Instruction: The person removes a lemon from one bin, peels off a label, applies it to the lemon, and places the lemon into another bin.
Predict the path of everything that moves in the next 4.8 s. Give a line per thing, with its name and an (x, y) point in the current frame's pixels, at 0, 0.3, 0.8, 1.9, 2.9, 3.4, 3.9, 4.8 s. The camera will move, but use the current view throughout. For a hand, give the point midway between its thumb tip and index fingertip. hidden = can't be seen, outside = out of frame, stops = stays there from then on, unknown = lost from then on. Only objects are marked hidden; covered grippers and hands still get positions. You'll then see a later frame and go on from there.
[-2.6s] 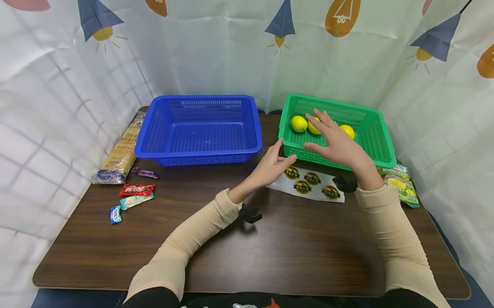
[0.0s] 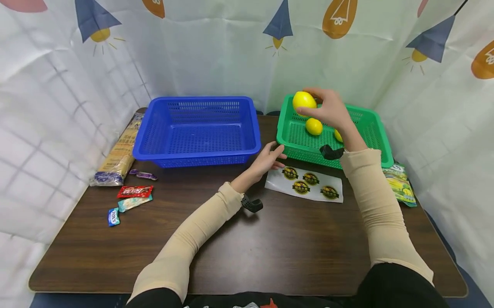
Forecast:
yellow lemon: (304, 103) (294, 149) (284, 194) stops
black and gold label sticker: (289, 173) (289, 173) (289, 173) (289, 173) (290, 174) (289, 172) (285, 193) (284, 191)
left hand: (273, 143) (271, 157) (266, 168) (272, 165) (270, 170) (269, 168) (273, 177) (279, 194)
right hand: (293, 100) (284, 147) (273, 195) (279, 166) (282, 175) (285, 170) (277, 188) (274, 187)

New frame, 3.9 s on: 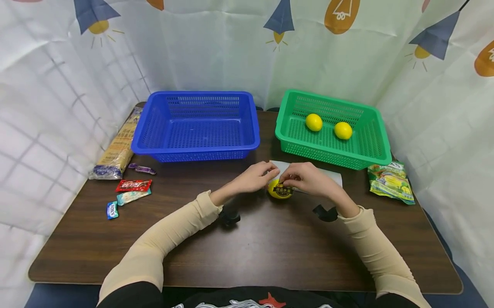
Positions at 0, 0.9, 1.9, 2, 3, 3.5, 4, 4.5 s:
left hand: (272, 173) (278, 190) (277, 195) (277, 195) (278, 187) (276, 186) (276, 186) (277, 191)

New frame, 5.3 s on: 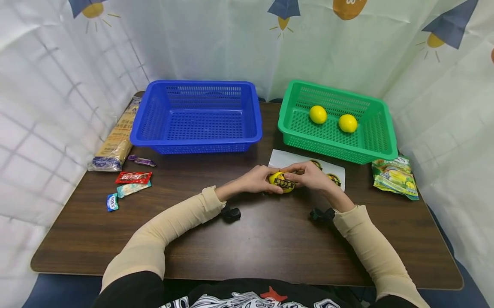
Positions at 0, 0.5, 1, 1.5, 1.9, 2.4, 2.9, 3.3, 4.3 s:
yellow lemon: (282, 181) (282, 181) (276, 173) (258, 120) (240, 94) (236, 112) stops
black and gold label sticker: (283, 181) (284, 180) (277, 172) (258, 118) (240, 91) (237, 110) stops
left hand: (279, 185) (277, 184) (270, 174) (251, 120) (233, 94) (227, 110) (229, 105) (238, 82) (271, 165)
right hand: (276, 175) (279, 169) (281, 153) (255, 131) (251, 129) (252, 130) (255, 130) (262, 140) (287, 165)

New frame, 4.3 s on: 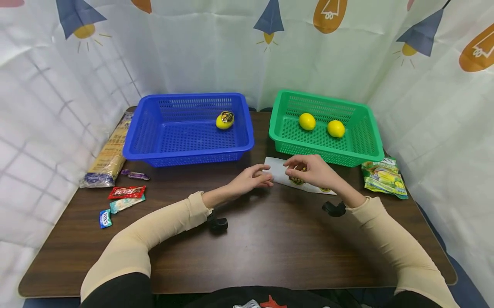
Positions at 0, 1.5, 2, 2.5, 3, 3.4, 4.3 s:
yellow lemon: (307, 121) (305, 123) (301, 124) (302, 103) (306, 109) (291, 179) (287, 202)
left hand: (263, 171) (273, 138) (274, 139) (273, 137) (272, 138) (273, 157) (282, 171)
right hand: (279, 170) (298, 118) (295, 119) (296, 98) (301, 104) (285, 175) (291, 174)

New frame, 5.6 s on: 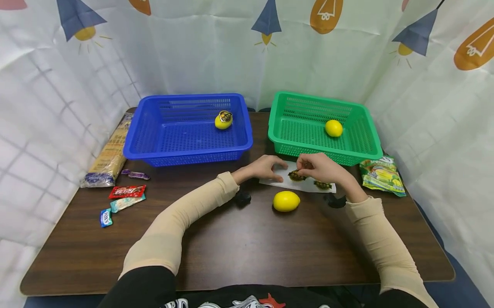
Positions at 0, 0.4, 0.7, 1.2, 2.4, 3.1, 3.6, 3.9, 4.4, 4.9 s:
black and gold label sticker: (296, 175) (291, 196) (290, 201) (289, 202) (276, 195) (278, 199) (281, 202) (281, 199) (282, 193) (281, 192)
left hand: (279, 174) (280, 165) (279, 190) (283, 200) (277, 201) (275, 204) (275, 206) (275, 205) (277, 201) (276, 198)
right hand: (292, 174) (285, 190) (280, 197) (280, 197) (272, 194) (271, 196) (274, 196) (275, 194) (280, 179) (273, 176)

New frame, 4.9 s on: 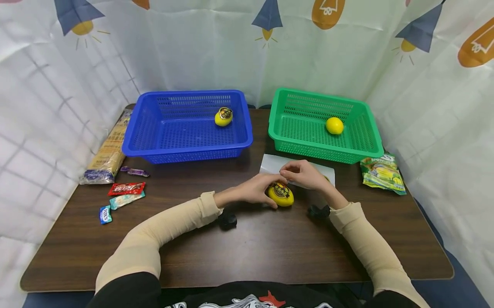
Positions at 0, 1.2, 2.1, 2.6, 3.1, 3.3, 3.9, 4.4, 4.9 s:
yellow lemon: (281, 195) (216, 94) (203, 123) stops
black and gold label sticker: (281, 190) (211, 87) (201, 118) stops
left hand: (275, 197) (209, 94) (192, 122) (195, 104) (215, 121) (227, 146) (259, 177) (269, 150) (270, 134)
right hand: (273, 174) (246, 135) (240, 133) (241, 133) (251, 142) (255, 160) (273, 185) (287, 145) (303, 96)

